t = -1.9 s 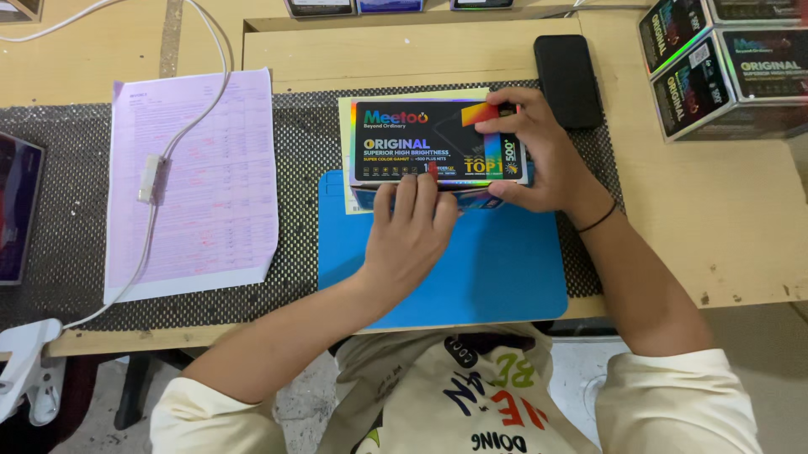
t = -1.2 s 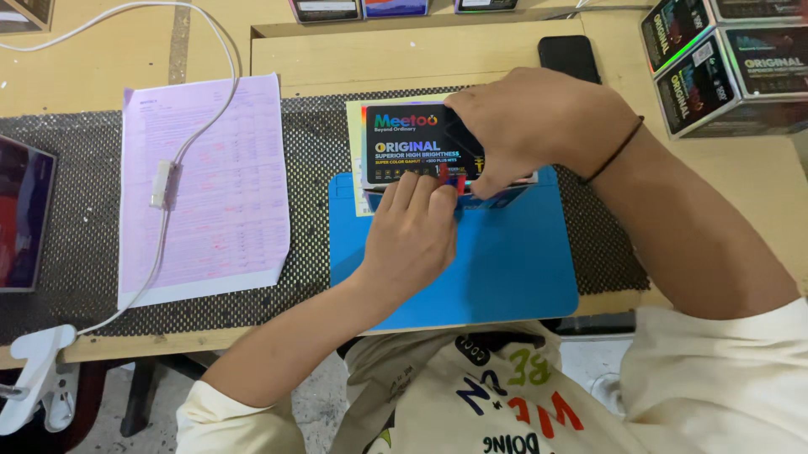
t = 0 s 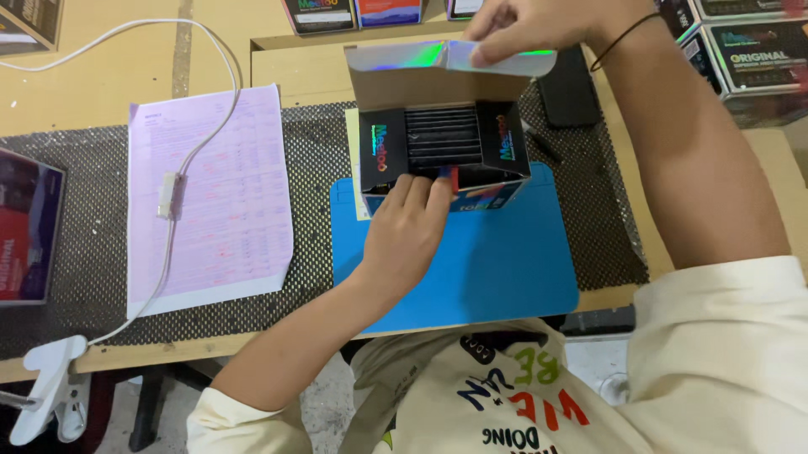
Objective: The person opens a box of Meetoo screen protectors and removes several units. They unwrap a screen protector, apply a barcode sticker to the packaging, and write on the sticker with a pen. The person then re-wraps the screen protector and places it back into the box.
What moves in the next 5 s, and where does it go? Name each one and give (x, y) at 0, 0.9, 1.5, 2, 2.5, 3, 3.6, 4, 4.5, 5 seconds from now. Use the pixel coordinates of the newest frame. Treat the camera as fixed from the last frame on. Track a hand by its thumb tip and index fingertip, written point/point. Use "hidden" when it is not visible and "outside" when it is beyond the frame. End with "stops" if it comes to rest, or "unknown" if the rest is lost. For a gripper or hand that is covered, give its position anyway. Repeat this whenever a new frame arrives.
Meetoo cardboard box: (442, 145) (443, 152) (444, 152) (443, 155) (439, 160) (578, 72) (499, 104) (369, 81) (429, 95) (440, 93)
stack of black Meetoo packets: (443, 136) (443, 136) (443, 136) (443, 136) (425, 151) (447, 140) (476, 126) (493, 118) (558, 93) (588, 81)
left hand: (444, 191)/(442, 197) (481, 204)/(434, 197) (378, 131)/(333, 174) (357, 141)/(345, 174) (304, 117)/(313, 109) (386, 134)/(378, 118) (497, 206)/(436, 134) (359, 134)/(307, 99) (376, 118)/(363, 168) (384, 160)/(392, 114)
right hand: (471, 67)/(462, 59) (471, 134)/(460, 80) (539, 162)/(495, 73) (539, 164)/(499, 81) (428, 208)/(422, 93) (658, 71)/(627, 14) (566, 129)/(531, 96) (556, 114)/(495, 99) (614, 88)/(559, 54) (652, 68)/(593, 35)

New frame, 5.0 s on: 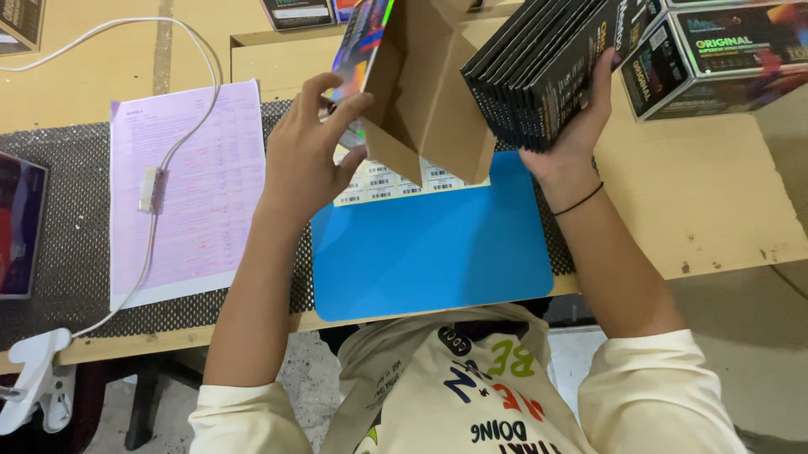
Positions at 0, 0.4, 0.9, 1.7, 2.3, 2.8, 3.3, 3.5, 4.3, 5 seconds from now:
Meetoo cardboard box: (410, 82) (302, 66) (231, 85) (239, 90) stops
stack of black Meetoo packets: (553, 69) (567, 59) (523, 71) (451, 119) (436, 119) (437, 62) (428, 65) (424, 69) (426, 56) (426, 56)
single black Meetoo sleeve: hidden hidden hidden hidden hidden hidden hidden (423, 59) (387, 151) (396, 176)
left hand: (360, 148)/(364, 102) (340, 121)/(327, 141) (344, 87)/(304, 109) (439, 203)/(382, 107) (438, 190)/(373, 92) (450, 147)/(385, 74) (428, 82)/(408, 87) (416, 85)/(384, 48) (438, 199)/(332, 99) (431, 198)/(447, 139)
right hand: (607, 54)/(557, 24) (623, 53)/(567, 22) (573, 59)/(525, 40) (451, 153)/(460, 104) (432, 188)/(423, 135) (440, 122)/(452, 95) (432, 72)/(432, 88) (424, 81)/(444, 100) (393, 215)/(397, 208) (447, 187)/(451, 186)

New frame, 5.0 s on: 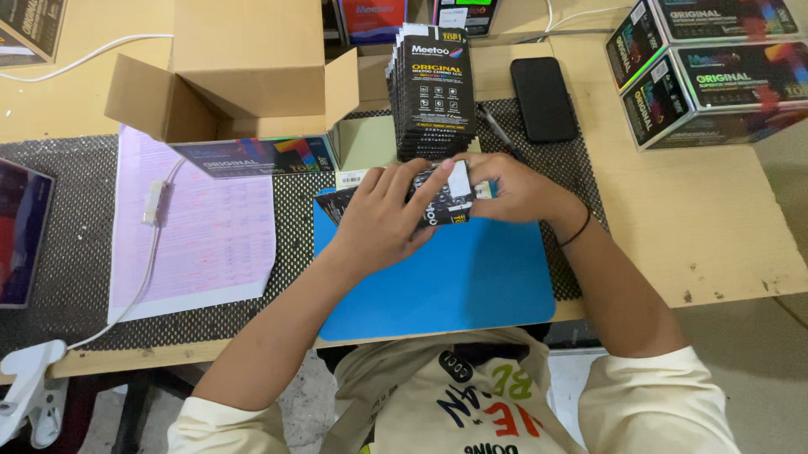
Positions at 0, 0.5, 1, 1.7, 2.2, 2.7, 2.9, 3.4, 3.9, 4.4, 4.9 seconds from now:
single black Meetoo sleeve: (401, 198) (405, 194) (421, 234) (413, 212) stops
phone screen with blue backing: (480, 190) (526, 110) (507, 157) (452, 165) (479, 128) (474, 138) (472, 139) (463, 140) (471, 134) (476, 144) (446, 155)
left hand: (435, 220)/(453, 164) (449, 216)/(424, 150) (425, 206)/(458, 192) (444, 223)/(450, 198) (459, 238)/(471, 218) (437, 221)/(455, 244) (441, 227)/(457, 241) (455, 229)/(458, 220) (448, 223)/(454, 246) (444, 238)/(460, 256) (443, 225)/(427, 251)
right hand: (452, 210)/(456, 208) (584, 73)/(567, 91) (549, 97)/(547, 119) (467, 193)/(458, 195) (492, 171)/(489, 190) (493, 172)/(489, 192) (493, 173)/(489, 192) (473, 176)/(481, 192) (481, 168)/(477, 177) (490, 173)/(493, 190) (478, 202)/(457, 205)

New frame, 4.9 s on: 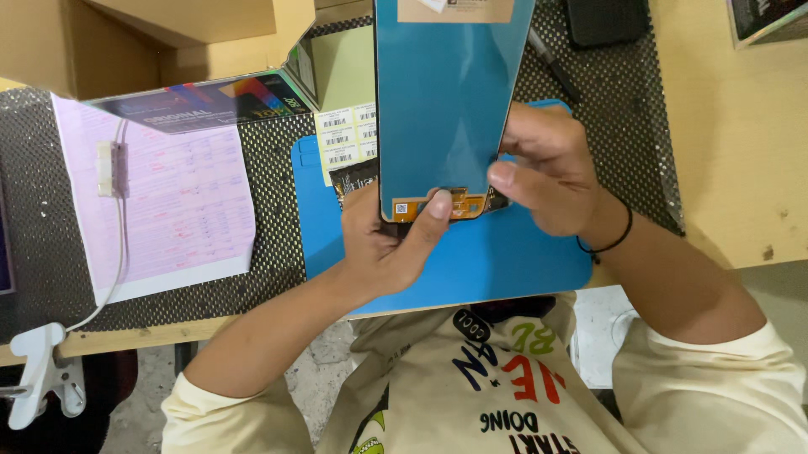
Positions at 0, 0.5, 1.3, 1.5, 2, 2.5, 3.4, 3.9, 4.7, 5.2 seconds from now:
phone screen with blue backing: (446, 91) (445, 96) (477, 147) (476, 146) (422, 176) (410, 165) (441, 56) (446, 41) outside outside
left hand: (443, 201)/(423, 231) (436, 211)/(437, 235) (424, 310)/(441, 244) (432, 290)/(345, 265) (415, 224)/(426, 227) (364, 218)/(378, 201) (391, 111)/(379, 91) (404, 132)/(380, 84) (396, 129)/(364, 82) (407, 162)/(362, 72)
right hand: (494, 165)/(465, 164) (471, 206)/(490, 189) (499, 119)/(520, 55) (508, 96)/(473, 54) (451, 110)/(442, 118) (449, 119)/(456, 97) outside/(545, 4) outside (499, 158)/(510, 147) (652, 96)/(652, 97)

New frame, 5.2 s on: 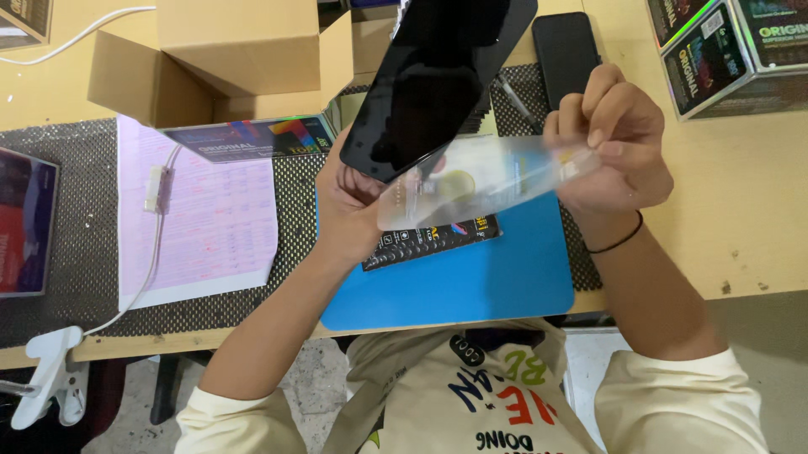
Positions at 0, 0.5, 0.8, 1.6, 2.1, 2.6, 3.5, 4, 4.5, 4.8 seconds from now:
phone screen with blue backing: (436, 73) (457, 80) (454, 75) (444, 87) (478, 171) (460, 163) (455, 171) (455, 161) (454, 118) (446, 116)
left hand: (420, 186)/(390, 120) (419, 189)/(400, 139) (418, 184)/(395, 126) (416, 172)/(402, 115) (425, 193)/(443, 168) (394, 151)/(410, 168) (384, 144)/(408, 160) (381, 145)/(401, 166) (379, 136)/(409, 146) (373, 145)/(408, 130)
right hand: (598, 144)/(599, 145) (589, 153)/(589, 154) (581, 158)/(592, 156) (587, 92)/(587, 99) (572, 88)/(573, 97) (558, 99)/(564, 112) (548, 118)/(552, 133) (544, 118)/(549, 133) (560, 103)/(563, 111) (556, 87)/(558, 91)

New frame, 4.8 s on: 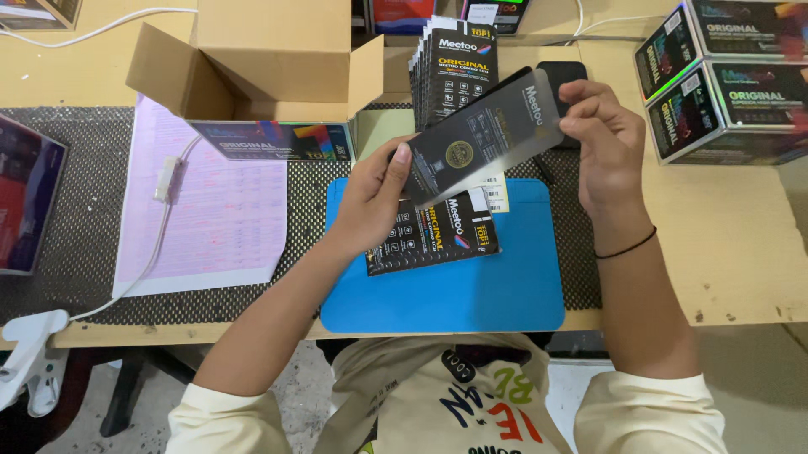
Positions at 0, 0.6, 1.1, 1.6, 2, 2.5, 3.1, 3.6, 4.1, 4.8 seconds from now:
phone screen with blue backing: (470, 134) (455, 126) (455, 129) (478, 138) (469, 142) (494, 199) (391, 115) (427, 144) stops
small white barcode sticker: hidden hidden hidden hidden hidden hidden hidden (498, 193) (496, 191) (522, 169)
left hand: (403, 151)/(431, 143) (392, 147)/(421, 128) (400, 162)/(424, 139) (411, 165)/(436, 149) (391, 145)/(420, 151) (445, 207)/(465, 195) (383, 135)/(393, 123) (414, 158)/(418, 149) (419, 159)/(420, 147) (420, 171)/(416, 143)
right hand: (564, 120)/(566, 123) (444, 222)/(425, 184) (480, 167)/(471, 121) (591, 115)/(551, 68) (516, 141)/(519, 113) (491, 158)/(520, 175) (466, 217)/(462, 207) (492, 200)/(483, 196) (488, 204)/(480, 197) (533, 179)/(528, 162)

